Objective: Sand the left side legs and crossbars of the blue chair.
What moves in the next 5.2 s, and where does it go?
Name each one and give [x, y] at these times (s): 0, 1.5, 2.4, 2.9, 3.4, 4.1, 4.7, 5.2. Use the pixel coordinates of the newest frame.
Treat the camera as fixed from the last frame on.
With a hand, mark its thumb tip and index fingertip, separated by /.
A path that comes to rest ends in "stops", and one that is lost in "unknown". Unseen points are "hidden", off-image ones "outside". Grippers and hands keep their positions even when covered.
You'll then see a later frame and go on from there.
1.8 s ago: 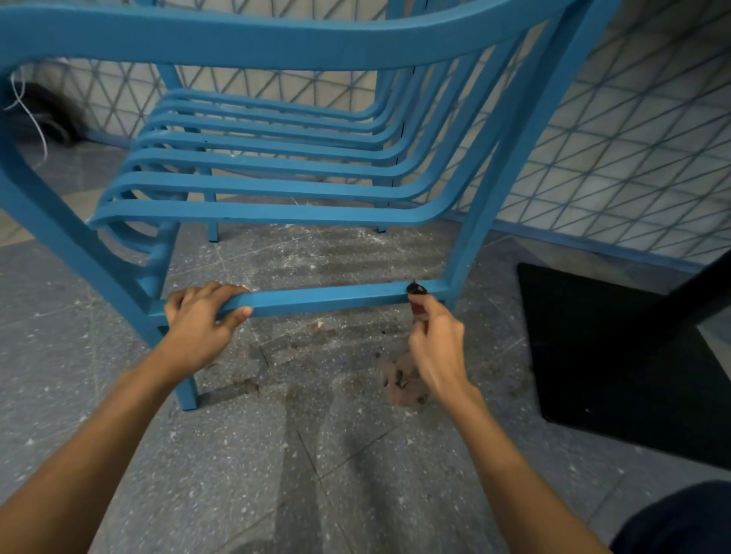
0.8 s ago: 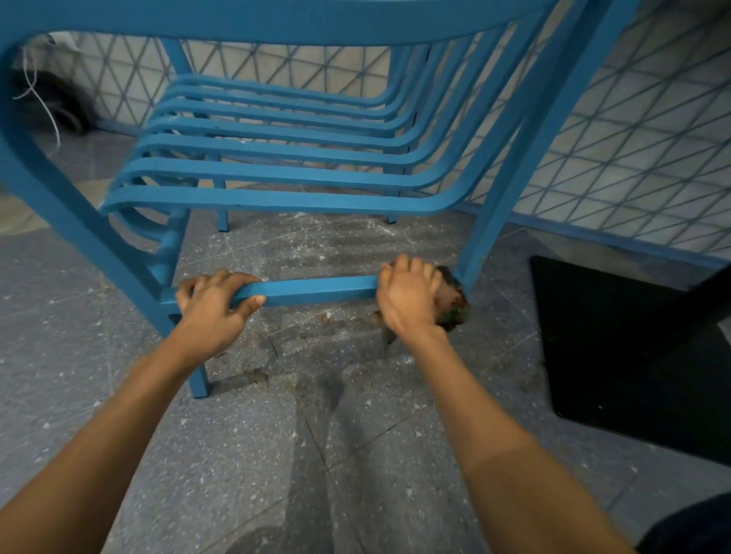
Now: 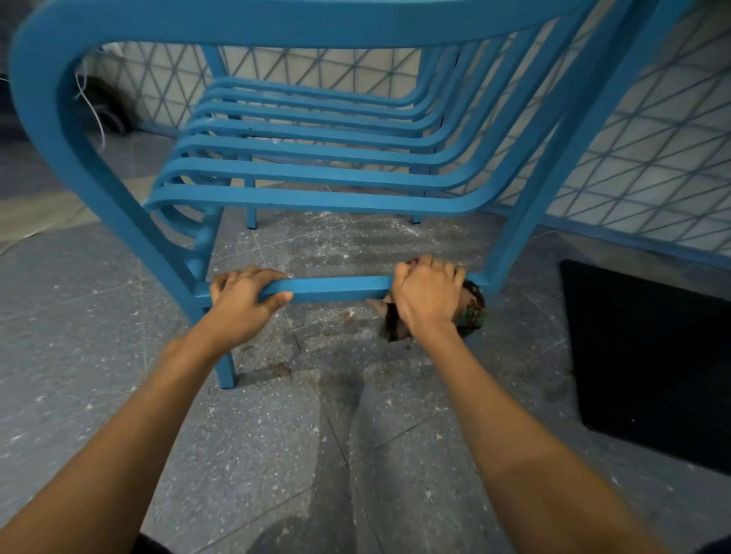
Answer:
blue slatted metal chair: [360, 162] [342, 166] [335, 164] [354, 162] [358, 156] [357, 157] [371, 154] [369, 155]
worn brown sandpaper piece: [457, 311] [353, 294] [328, 309] [357, 307] [382, 310] [386, 315] [564, 196] [514, 265]
left hand: [288, 288]/[287, 276] [169, 321]/[174, 300] [209, 330]/[213, 337] [283, 252]/[287, 263] [337, 283]/[339, 265] [341, 284]/[341, 268] [439, 282]/[435, 275] [442, 278]/[440, 265]
right hand: [411, 267]/[422, 274] [338, 294]/[353, 273] [313, 282]/[333, 279] [359, 303]/[348, 264] [382, 303]/[372, 267] [399, 320]/[398, 278] [557, 177]/[586, 145] [502, 264]/[516, 242]

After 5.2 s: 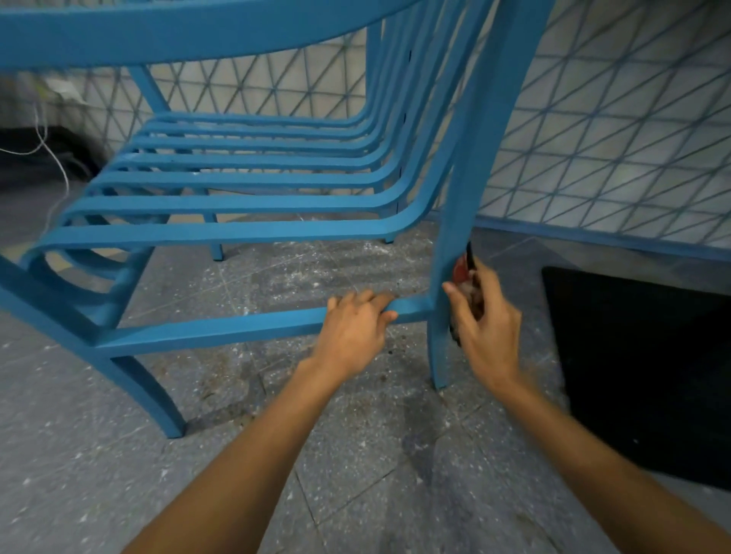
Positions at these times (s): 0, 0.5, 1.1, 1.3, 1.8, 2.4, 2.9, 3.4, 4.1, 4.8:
blue slatted metal chair: [297, 179] [309, 180] [311, 181] [315, 180] [316, 183] [316, 180] [320, 180] [310, 183] [319, 192] [356, 200]
worn brown sandpaper piece: [465, 286] [459, 262] [451, 319] [452, 318] [459, 328] [447, 332] [452, 313] [459, 301] [451, 327] [445, 364]
left hand: [392, 305]/[392, 289] [393, 302]/[394, 290] [393, 303]/[393, 289] [394, 302]/[394, 287] [394, 303]/[393, 288] [395, 304]/[394, 288] [394, 304]/[392, 290] [394, 304]/[392, 290] [395, 302]/[392, 289] [422, 279]/[417, 296]
right hand: [450, 286]/[464, 259] [456, 259]/[477, 227] [459, 277]/[455, 252] [445, 318]/[449, 270] [473, 299]/[472, 299] [453, 300]/[444, 300] [432, 335]/[454, 297] [438, 333]/[477, 271] [422, 346]/[451, 312] [429, 383]/[448, 365]

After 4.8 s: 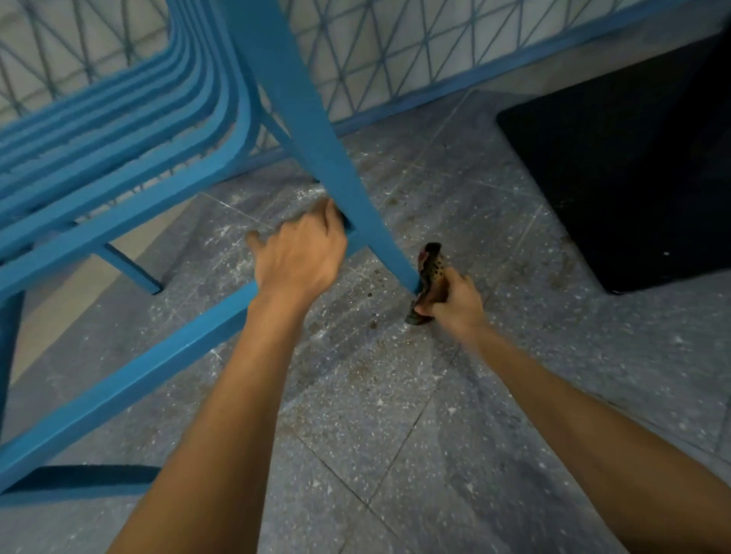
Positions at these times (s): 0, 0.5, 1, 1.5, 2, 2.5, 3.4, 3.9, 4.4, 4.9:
blue slatted metal chair: [171, 143] [176, 125] [180, 128] [180, 131] [176, 134] [187, 133] [37, 200] [48, 198] stops
worn brown sandpaper piece: [427, 281] [427, 278] [450, 302] [437, 304] [421, 307] [411, 270] [314, 305] [309, 315] [351, 345] [362, 346]
left hand: [328, 203]/[335, 227] [326, 224]/[330, 232] [327, 215]/[330, 232] [324, 211]/[329, 232] [324, 210]/[331, 236] [325, 217]/[326, 230] [226, 295]/[228, 282] [236, 280]/[231, 281] [240, 279]/[238, 288] [225, 288]/[218, 285]
right hand: [418, 310]/[431, 281] [417, 300]/[437, 276] [448, 304]/[466, 295] [443, 329]/[441, 297] [409, 311]/[418, 287] [431, 264]/[412, 267] [321, 287]/[310, 300] [304, 296]/[288, 303] [338, 317]/[326, 323] [354, 347]/[346, 344]

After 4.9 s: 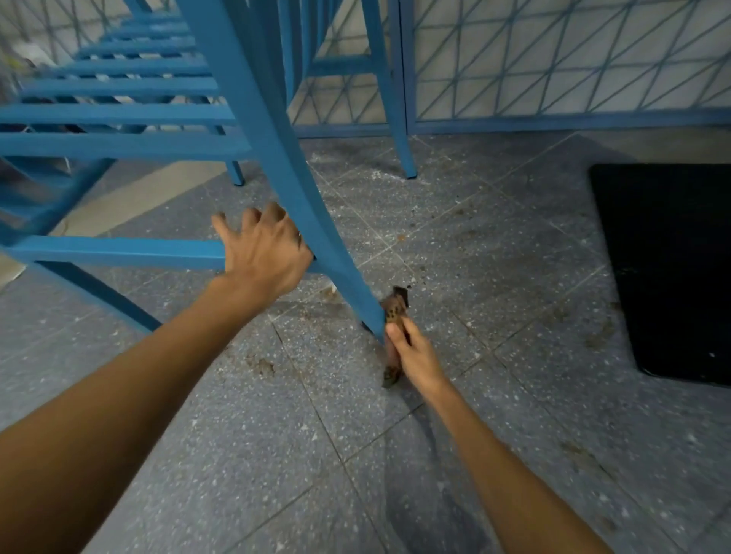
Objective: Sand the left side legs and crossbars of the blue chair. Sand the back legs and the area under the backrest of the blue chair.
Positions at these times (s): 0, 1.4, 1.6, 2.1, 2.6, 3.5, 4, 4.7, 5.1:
blue slatted metal chair: [206, 103] [172, 86] [176, 89] [170, 73] [171, 78] [151, 33] [138, 47] [100, 6] [156, 27]
worn brown sandpaper piece: [393, 326] [301, 215] [284, 234] [272, 236] [237, 240] [335, 116] [323, 89] [214, 178] [194, 213]
left hand: [308, 226]/[298, 223] [231, 279]/[222, 223] [212, 279]/[204, 228] [178, 281]/[187, 229] [148, 268]/[155, 220] [302, 141]/[276, 141] [277, 163]/[233, 147] [27, 263]/outside [45, 198]/[12, 185]
right hand: [386, 323]/[379, 318] [312, 259]/[278, 209] [314, 276]/[268, 247] [196, 261]/[210, 222] [204, 272]/[182, 239] [325, 85]/[308, 41] [327, 49]/[276, 11] [185, 114]/[115, 35] [156, 98]/[134, 56]

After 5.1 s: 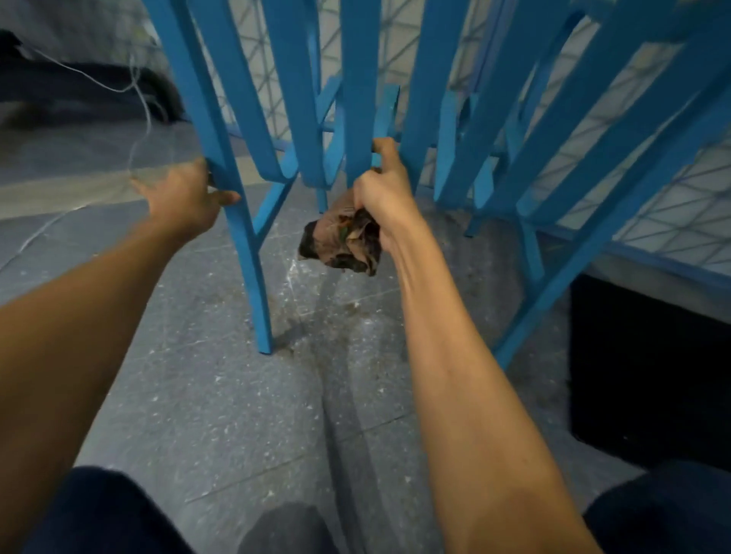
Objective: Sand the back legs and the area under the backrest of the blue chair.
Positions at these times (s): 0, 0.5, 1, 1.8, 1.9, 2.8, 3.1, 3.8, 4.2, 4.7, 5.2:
blue slatted metal chair: [360, 131] [411, 170] [411, 170] [482, 191] [484, 192] [485, 176] [483, 168] [471, 162] stops
worn brown sandpaper piece: [343, 238] [440, 275] [464, 332] [524, 332] [535, 324] [520, 337] [527, 338] [501, 427] [481, 456] [496, 417] [515, 426]
left hand: [234, 192]/[213, 175] [398, 251]/[402, 264] [473, 345]/[477, 329] [537, 366]/[530, 314] [546, 369]/[534, 302] [515, 379]/[538, 343] [530, 383]/[551, 333] [498, 425]/[500, 379] [464, 392]/[489, 418] [467, 386]/[493, 399] [492, 363]/[530, 386]
right hand: [352, 172]/[352, 150] [432, 256]/[407, 225] [537, 371]/[543, 383] [530, 359]/[522, 354] [544, 367]/[531, 362] [551, 372]/[531, 345] [560, 373]/[544, 343] [547, 374]/[543, 346] [519, 400]/[508, 383] [533, 387]/[525, 364] [509, 386]/[494, 388]

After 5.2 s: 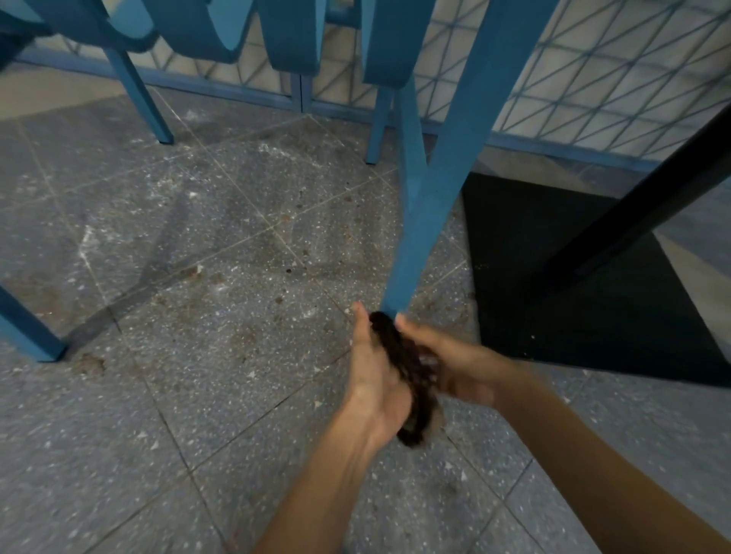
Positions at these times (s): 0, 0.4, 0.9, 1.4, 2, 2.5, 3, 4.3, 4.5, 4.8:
blue slatted metal chair: [303, 40] [303, 40] [303, 40] [303, 40] [303, 40] [303, 40] [303, 40] [269, 2] outside outside
worn brown sandpaper piece: [411, 377] [396, 385] [373, 309] [361, 359] [389, 261] [399, 237] [359, 264] [399, 221] [421, 142] [400, 236]
left hand: [367, 303]/[423, 318] [325, 289]/[335, 290] [321, 276]/[336, 268] [328, 279]/[335, 271] [329, 267]/[345, 258] [329, 263]/[346, 257] [360, 239]/[380, 246] [395, 235]/[402, 179] [443, 188]/[434, 83] [422, 306]/[442, 232]
right hand: [395, 328]/[382, 332] [414, 360]/[389, 357] [375, 299]/[407, 269] [354, 351]/[380, 323] [383, 254]/[434, 204] [391, 231]/[435, 184] [356, 303]/[363, 175] [457, 165]/[437, 138] [460, 173]/[434, 134] [480, 200]/[439, 103]

